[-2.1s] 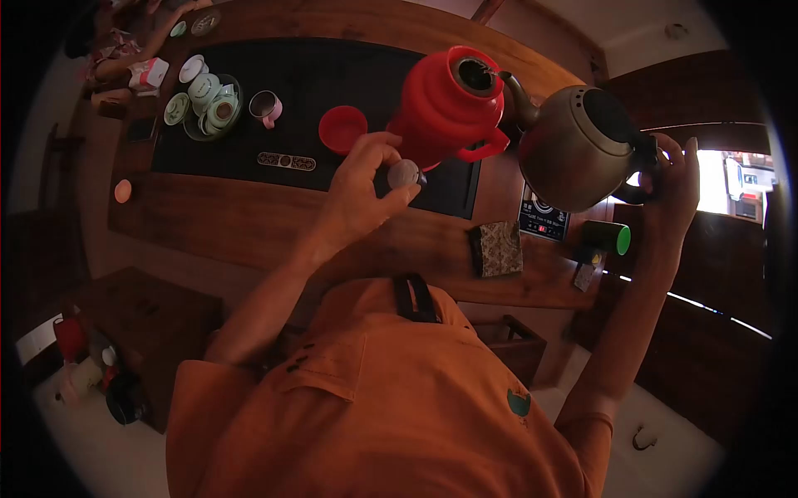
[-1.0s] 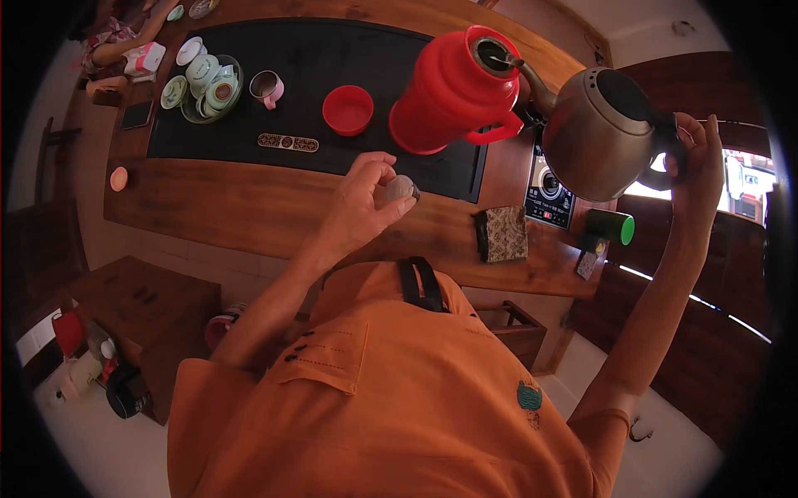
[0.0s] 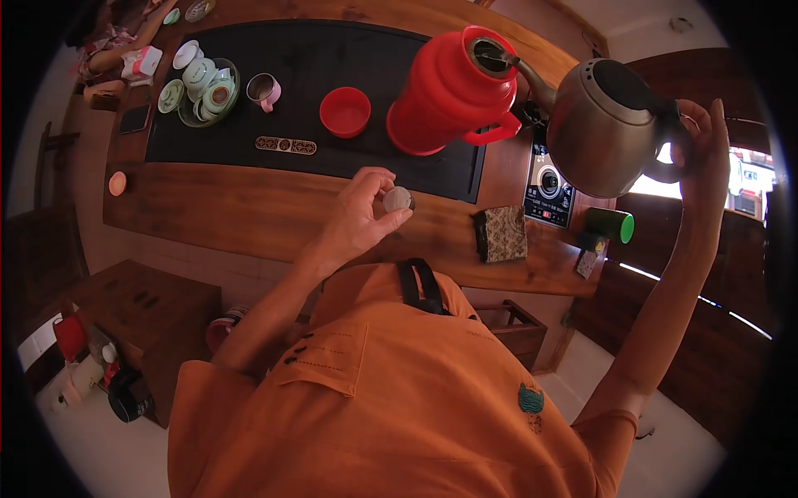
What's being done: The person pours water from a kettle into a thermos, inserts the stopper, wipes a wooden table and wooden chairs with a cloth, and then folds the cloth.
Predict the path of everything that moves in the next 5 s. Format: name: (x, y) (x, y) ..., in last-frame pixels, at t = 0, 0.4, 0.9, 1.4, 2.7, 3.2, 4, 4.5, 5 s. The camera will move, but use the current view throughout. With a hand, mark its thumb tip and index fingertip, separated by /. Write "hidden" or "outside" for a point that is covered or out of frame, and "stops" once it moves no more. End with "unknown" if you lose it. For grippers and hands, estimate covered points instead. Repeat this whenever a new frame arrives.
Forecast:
small round thermos stopper: (398, 200) (398, 203) (403, 203) (411, 202) (428, 200) (426, 201) stops
left hand: (404, 212)/(390, 188) (406, 214)/(391, 193) (409, 216)/(395, 192) (419, 216)/(405, 190) (436, 215)/(421, 187) (435, 217)/(419, 188) stops
right hand: (707, 103)/(675, 100) (709, 102)/(677, 103) (702, 101)/(680, 103) (700, 98)/(680, 101) (697, 95)/(678, 97) (698, 92)/(681, 97) (689, 89)/(678, 92) (688, 86)/(676, 85) (690, 77)/(679, 80)

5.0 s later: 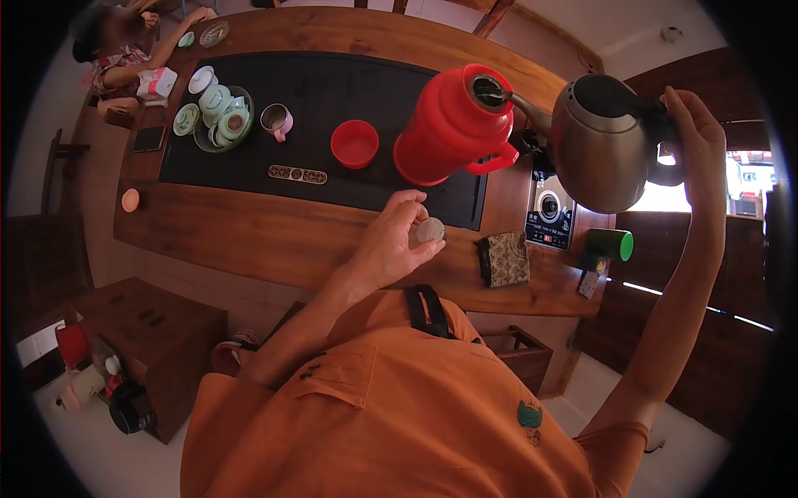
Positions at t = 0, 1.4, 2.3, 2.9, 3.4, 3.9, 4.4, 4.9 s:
right hand: (670, 91)/(661, 96) (666, 87)/(657, 94) (667, 85)/(655, 85) (664, 82)/(654, 79) (664, 83)/(654, 75) (666, 78)/(656, 77) (664, 75)/(655, 71) (660, 68)/(651, 63)

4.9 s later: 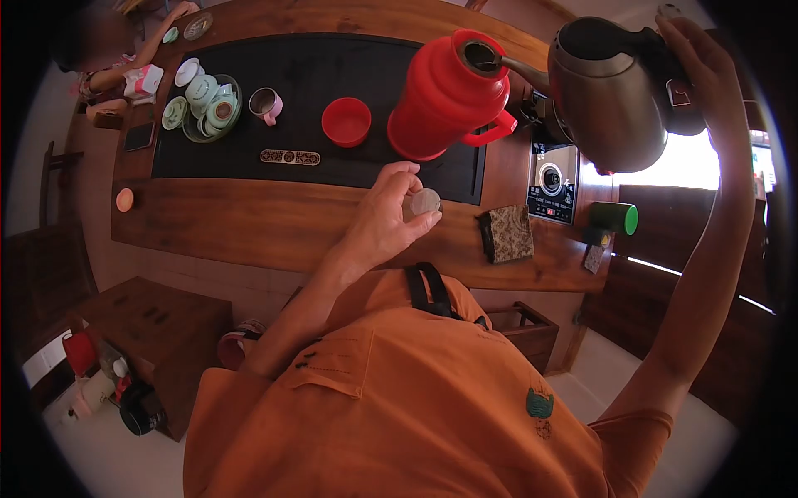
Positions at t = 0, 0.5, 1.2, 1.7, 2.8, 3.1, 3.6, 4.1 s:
steel kettle with black handle: (607, 95) (606, 91) (608, 84) (608, 77) (602, 67) (604, 67) (606, 71) (599, 106)
right hand: (661, 31)/(651, 27) (663, 28)/(651, 17) (661, 17)/(650, 6) (653, 1)/outside outside outside (658, 10)/outside (670, 81)/(664, 44)

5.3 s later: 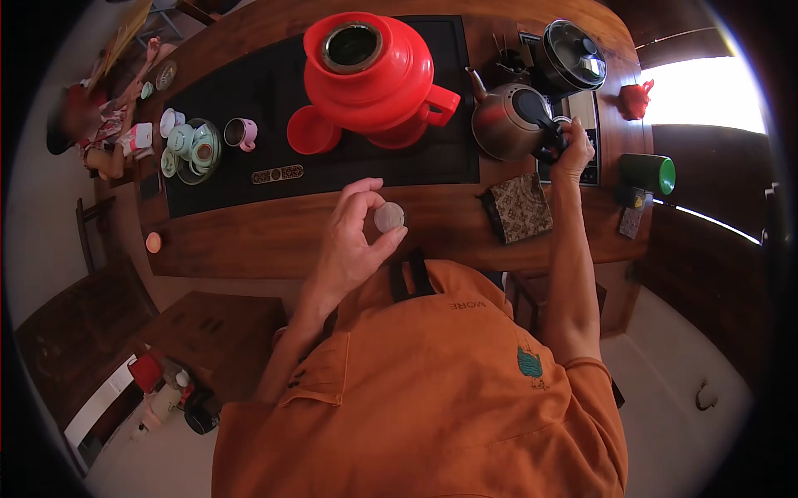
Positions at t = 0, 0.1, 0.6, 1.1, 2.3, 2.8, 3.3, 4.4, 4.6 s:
steel kettle with black handle: (511, 121) (511, 120) (507, 122) (493, 120) stops
small round thermos stopper: (389, 218) (389, 214) (305, 37) (348, 45) hidden hidden (382, 56) stops
brown patterned cloth: (517, 208) (517, 208) (517, 208) (517, 205) (383, 195) (426, 201) (500, 211) (541, 224) (541, 224)
green cylindrical canister: (647, 173) (647, 173) (647, 173) (647, 173) (647, 173) (647, 173) (647, 173) (642, 166) (638, 144)
left hand: (397, 231)/(382, 208) (395, 230)/(381, 201) (328, 63)/(309, 22) (361, 60)/(359, 26) (366, 238)/(356, 212) (394, 238)/(397, 203) (461, 249)/(470, 220) (517, 244)/(511, 234) (515, 244)/(508, 232)
right hand: (576, 119)/(561, 127) (574, 118)/(559, 127) (565, 128)/(557, 129) (490, 210)/(513, 188) (372, 237)/(356, 203) (402, 239)/(402, 200) (476, 240)/(484, 207) (647, 169)/(676, 158) (644, 147)/(664, 136)

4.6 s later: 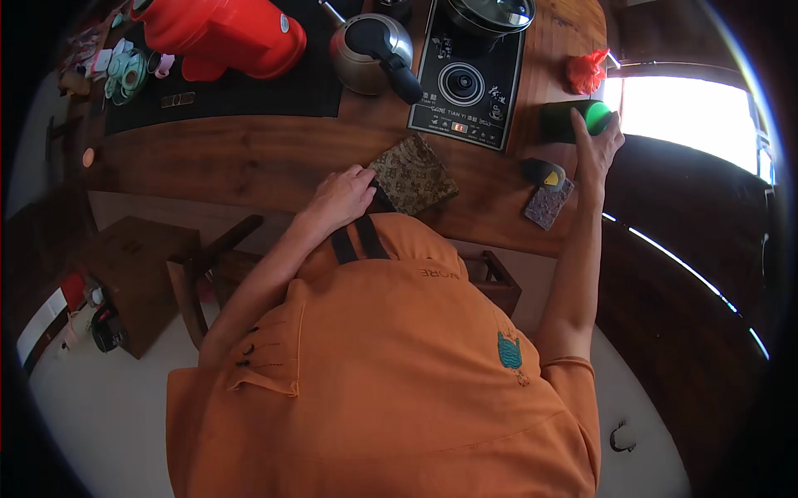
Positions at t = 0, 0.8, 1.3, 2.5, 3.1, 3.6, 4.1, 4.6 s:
brown patterned cloth: (411, 176) (407, 173) (461, 207) (363, 182) (333, 182) (263, 192) (228, 180) (196, 176)
left hand: (372, 190)/(369, 177) (375, 200)/(374, 188) (380, 202)/(378, 189) (263, 205)/(263, 198) (212, 215)/(215, 208) (171, 209)/(173, 206) (168, 188)/(167, 189) (164, 192)/(165, 189)
right hand: (573, 113)/(609, 112) (409, 200)/(421, 165) (456, 233)/(478, 208) (345, 203)/(365, 167) (322, 190)/(343, 164) (263, 203)/(266, 174) (218, 193)/(224, 167) (188, 198)/(184, 173)

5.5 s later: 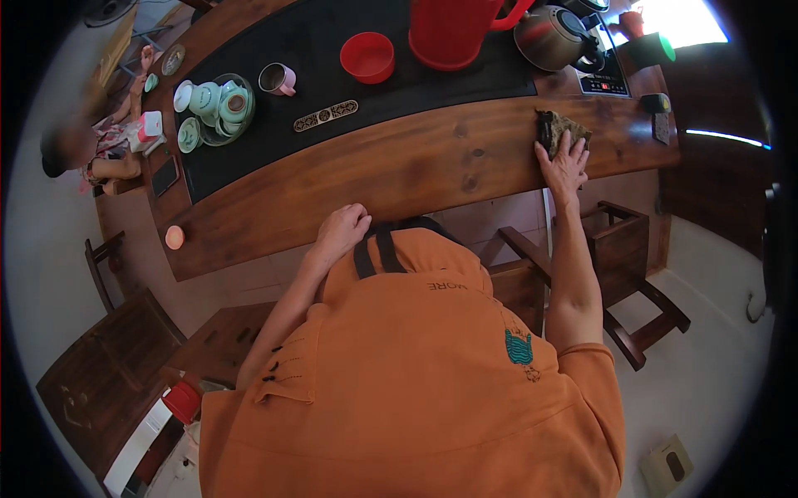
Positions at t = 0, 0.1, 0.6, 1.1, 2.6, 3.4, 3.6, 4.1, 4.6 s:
brown patterned cloth: (564, 136) (565, 134) (516, 149) (509, 155) (499, 168) (499, 168) (499, 168) (502, 155) (479, 156)
red cup-shaped thermos cap: (368, 57) (368, 57) (368, 57) (367, 57) (530, 109) outside outside outside outside
left hand: (367, 218)/(361, 217) (365, 219)/(360, 219) (366, 183)/(363, 185) (363, 70)/(365, 84) (432, 147)/(437, 162) (373, 194)/(378, 205) (379, 197)/(382, 208) (387, 206)/(387, 213) (336, 221)/(335, 225)
right hand: (536, 146)/(566, 131) (542, 144)/(569, 130) (500, 166)/(522, 137) (492, 182)/(512, 142) (591, 116)/(537, 88) outside outside (494, 166)/(519, 139) (477, 167)/(491, 143)

